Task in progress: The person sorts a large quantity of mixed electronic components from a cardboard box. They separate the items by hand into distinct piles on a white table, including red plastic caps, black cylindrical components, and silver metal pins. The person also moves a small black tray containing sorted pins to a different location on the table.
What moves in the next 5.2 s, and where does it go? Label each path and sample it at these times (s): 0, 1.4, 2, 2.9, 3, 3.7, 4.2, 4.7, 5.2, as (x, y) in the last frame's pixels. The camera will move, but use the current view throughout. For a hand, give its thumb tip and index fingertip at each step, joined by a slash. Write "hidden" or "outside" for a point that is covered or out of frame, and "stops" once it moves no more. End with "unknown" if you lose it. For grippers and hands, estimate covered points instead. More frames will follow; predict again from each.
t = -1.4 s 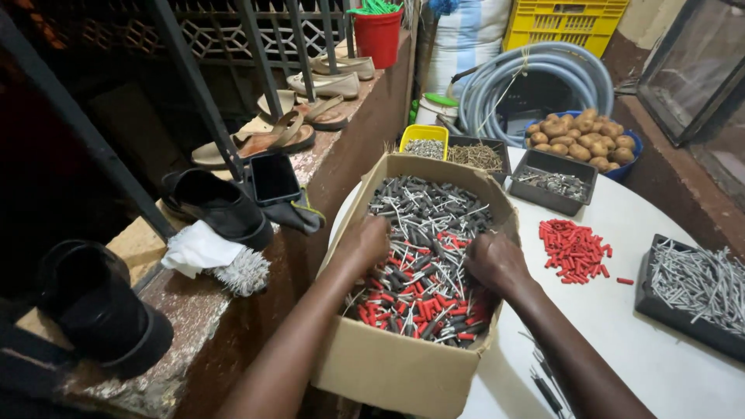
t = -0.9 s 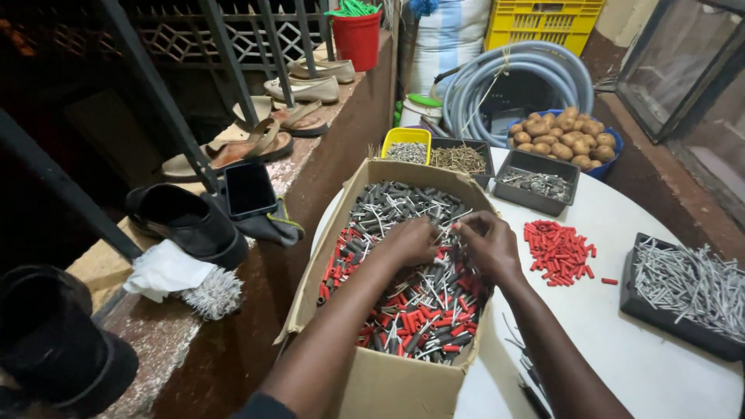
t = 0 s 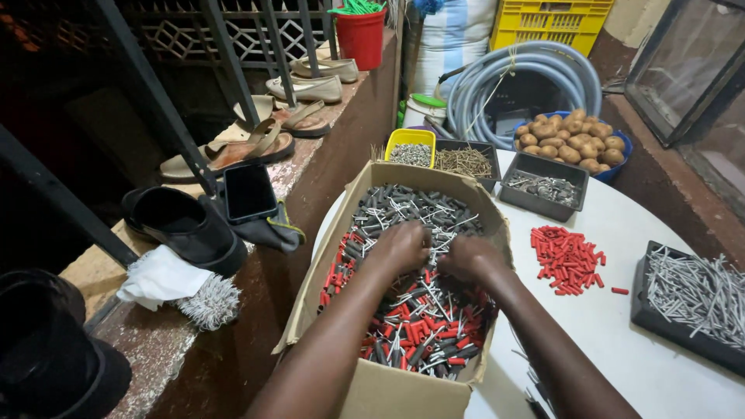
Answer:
handful of red plastic caps: hidden (398, 240) (410, 226) hidden hidden hidden (414, 235) (411, 228) (408, 224)
left hand: (426, 256)/(424, 252) (405, 259)/(405, 257) (412, 229)/(408, 238) (430, 261)/(431, 259) (428, 273)/(429, 275) (429, 279)/(428, 274) (424, 221)/(429, 228) (426, 211)/(414, 222) (420, 206)/(416, 219)
right hand: (438, 265)/(455, 270) (411, 267)/(418, 264) (436, 198)/(445, 218) (437, 274)/(448, 266) (446, 256)/(453, 256) (462, 295)/(477, 281) (471, 214)/(466, 226) (461, 246)/(462, 249) (460, 282)/(460, 273)

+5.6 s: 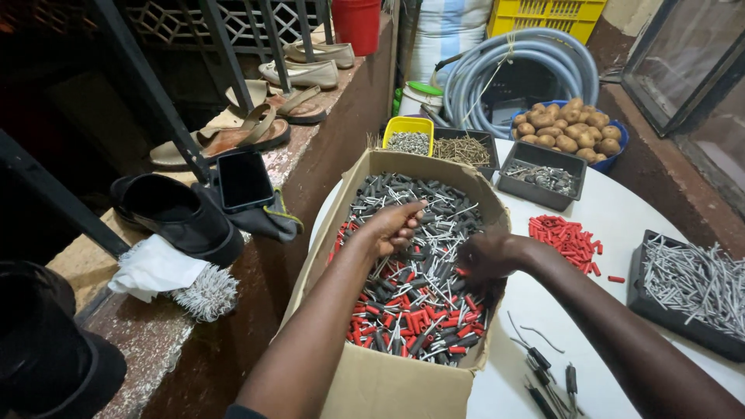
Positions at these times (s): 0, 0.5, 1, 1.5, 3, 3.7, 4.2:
handful of red plastic caps: (413, 219) (410, 233) hidden hidden (359, 219) (341, 210) (344, 213)
left hand: (424, 201)/(418, 215) (428, 201)/(423, 224) (381, 187)/(366, 209) (361, 207)/(372, 203) (368, 195)/(365, 211) (352, 188)/(351, 194) (354, 193)/(357, 199)
right hand: (471, 278)/(468, 272) (422, 224)/(414, 212) (387, 281)/(400, 272) (424, 249)/(421, 234) (353, 193)/(356, 181) (346, 287)/(351, 279) (383, 216)/(384, 209)

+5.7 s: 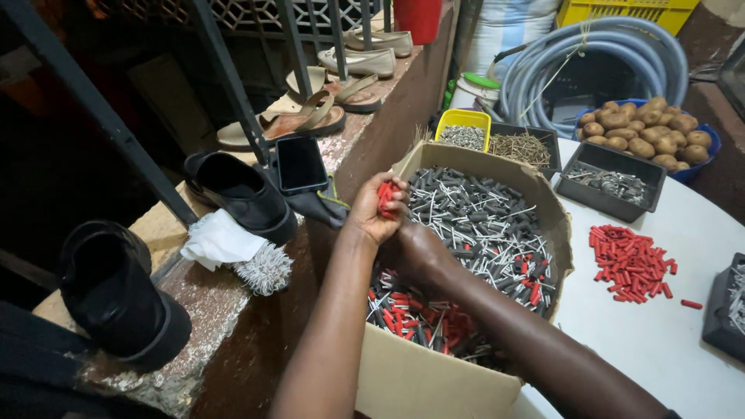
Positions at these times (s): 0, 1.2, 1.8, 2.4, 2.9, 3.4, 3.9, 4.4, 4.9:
handful of red plastic caps: (385, 198) (374, 194) (377, 197) (396, 207) (419, 218) (418, 207) hidden hidden hidden
left hand: (394, 174)/(395, 178) (383, 162)/(378, 177) (384, 164)/(380, 179) (410, 181)/(406, 191) (431, 196)/(435, 206) (432, 183)/(436, 194) (609, 220)/(603, 232) (605, 227)/(609, 231) (601, 222)/(592, 222)
right hand: (380, 249)/(386, 245) (377, 261)/(387, 259) (374, 267)/(374, 265) (448, 184)/(431, 191) (453, 154)/(417, 173) (619, 170)/(573, 172) (658, 266)/(658, 263) (674, 259)/(669, 253) (663, 249)/(650, 240)

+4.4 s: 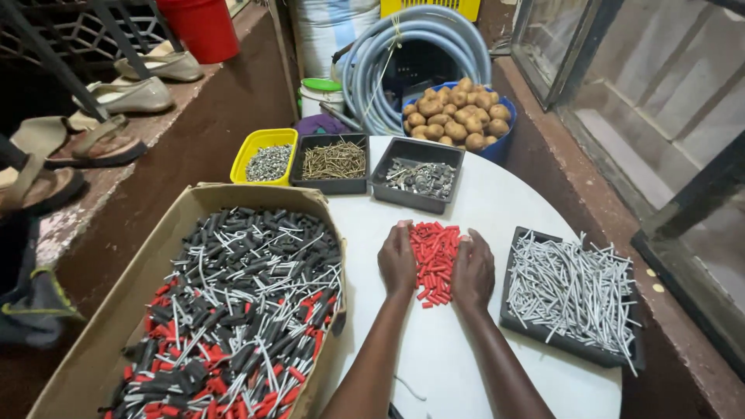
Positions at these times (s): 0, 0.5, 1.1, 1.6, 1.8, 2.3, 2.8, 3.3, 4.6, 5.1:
cardboard box of mixed components: (227, 322) (227, 322) (227, 322) (227, 322) (227, 322) (240, 345) (234, 335) (261, 303) (186, 334) (186, 334)
pile of red plastic caps: (434, 261) (431, 260) (430, 264) (412, 268) stops
left hand: (401, 224)/(412, 224) (400, 218)/(400, 218) (418, 218)/(424, 227) (458, 218)/(456, 213) (416, 213)/(412, 204) (163, 272)/(159, 280) (195, 237)/(185, 240) (248, 211)/(234, 207) (240, 239)/(232, 244) (186, 264)/(192, 261)
right hand: (468, 238)/(470, 230) (460, 230)/(454, 221) (445, 228)/(438, 220) (430, 235)/(431, 219) (370, 223)/(376, 202) (341, 247)/(370, 228) (344, 334)/(364, 369) (319, 369)/(357, 395) (232, 253)/(242, 239) (230, 258)/(233, 252)

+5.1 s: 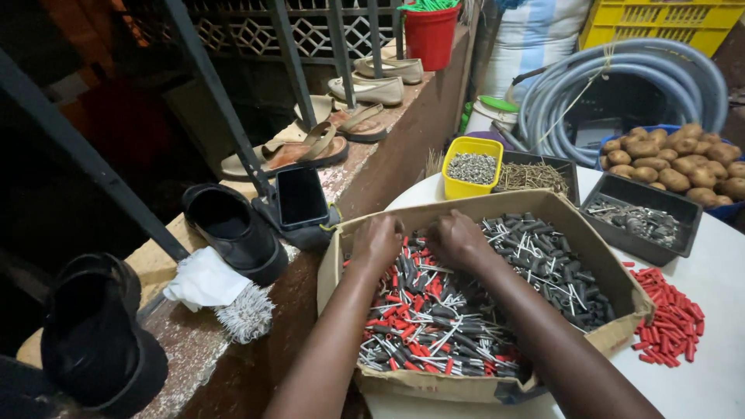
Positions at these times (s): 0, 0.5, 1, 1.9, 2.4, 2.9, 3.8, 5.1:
pile of red plastic caps: (668, 317) (668, 317) (668, 317) (668, 317) (668, 317) (668, 317) (668, 317) (658, 296)
small handful of red plastic caps: hidden (426, 248) hidden hidden (406, 230) (405, 229) hidden hidden
left hand: (400, 237)/(403, 236) (426, 246)/(430, 239) (430, 233)/(429, 231) (416, 251)/(413, 245) (412, 221)/(413, 227) (412, 208)/(411, 223) (537, 236)/(538, 238) (661, 306)/(636, 282)
right hand: (431, 243)/(433, 239) (435, 235)/(439, 231) (424, 250)/(427, 245) (456, 206)/(450, 210) (430, 241)/(435, 240) (423, 246)/(429, 243) (522, 223)/(503, 212) (686, 313)/(689, 300)

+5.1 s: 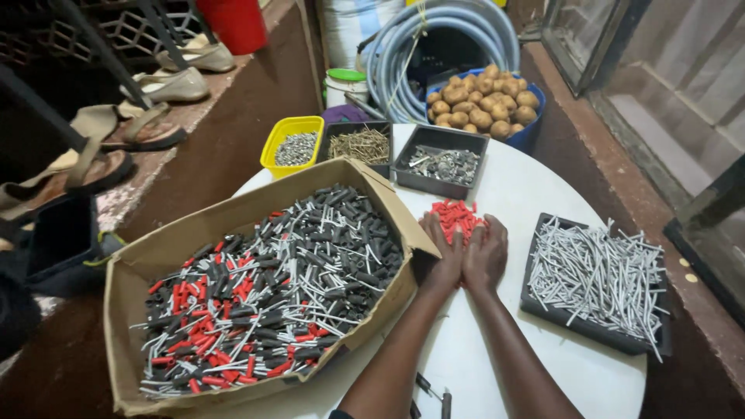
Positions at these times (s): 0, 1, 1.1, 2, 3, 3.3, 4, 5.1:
pile of red plastic caps: (455, 221) (450, 246) stops
black component with silver pin: hidden hidden hidden (256, 288) (252, 293) (248, 287) (453, 359) (409, 388)
black component with silver pin: hidden hidden hidden (256, 279) (278, 255) (320, 258) (469, 376) (424, 409)
left hand: (459, 229)/(435, 214) (288, 299)/(293, 286) (244, 296)/(239, 282) (255, 315)/(264, 279) (258, 320)/(264, 292) (252, 275)/(252, 260) (460, 369)/(445, 345) (283, 328)/(279, 311)
right hand: (482, 228)/(485, 217) (307, 275)/(306, 259) (276, 294)/(272, 280) (270, 273)/(272, 258) (293, 249)/(298, 231) (331, 237)/(328, 228) (470, 377)/(474, 362) (396, 318)/(407, 297)

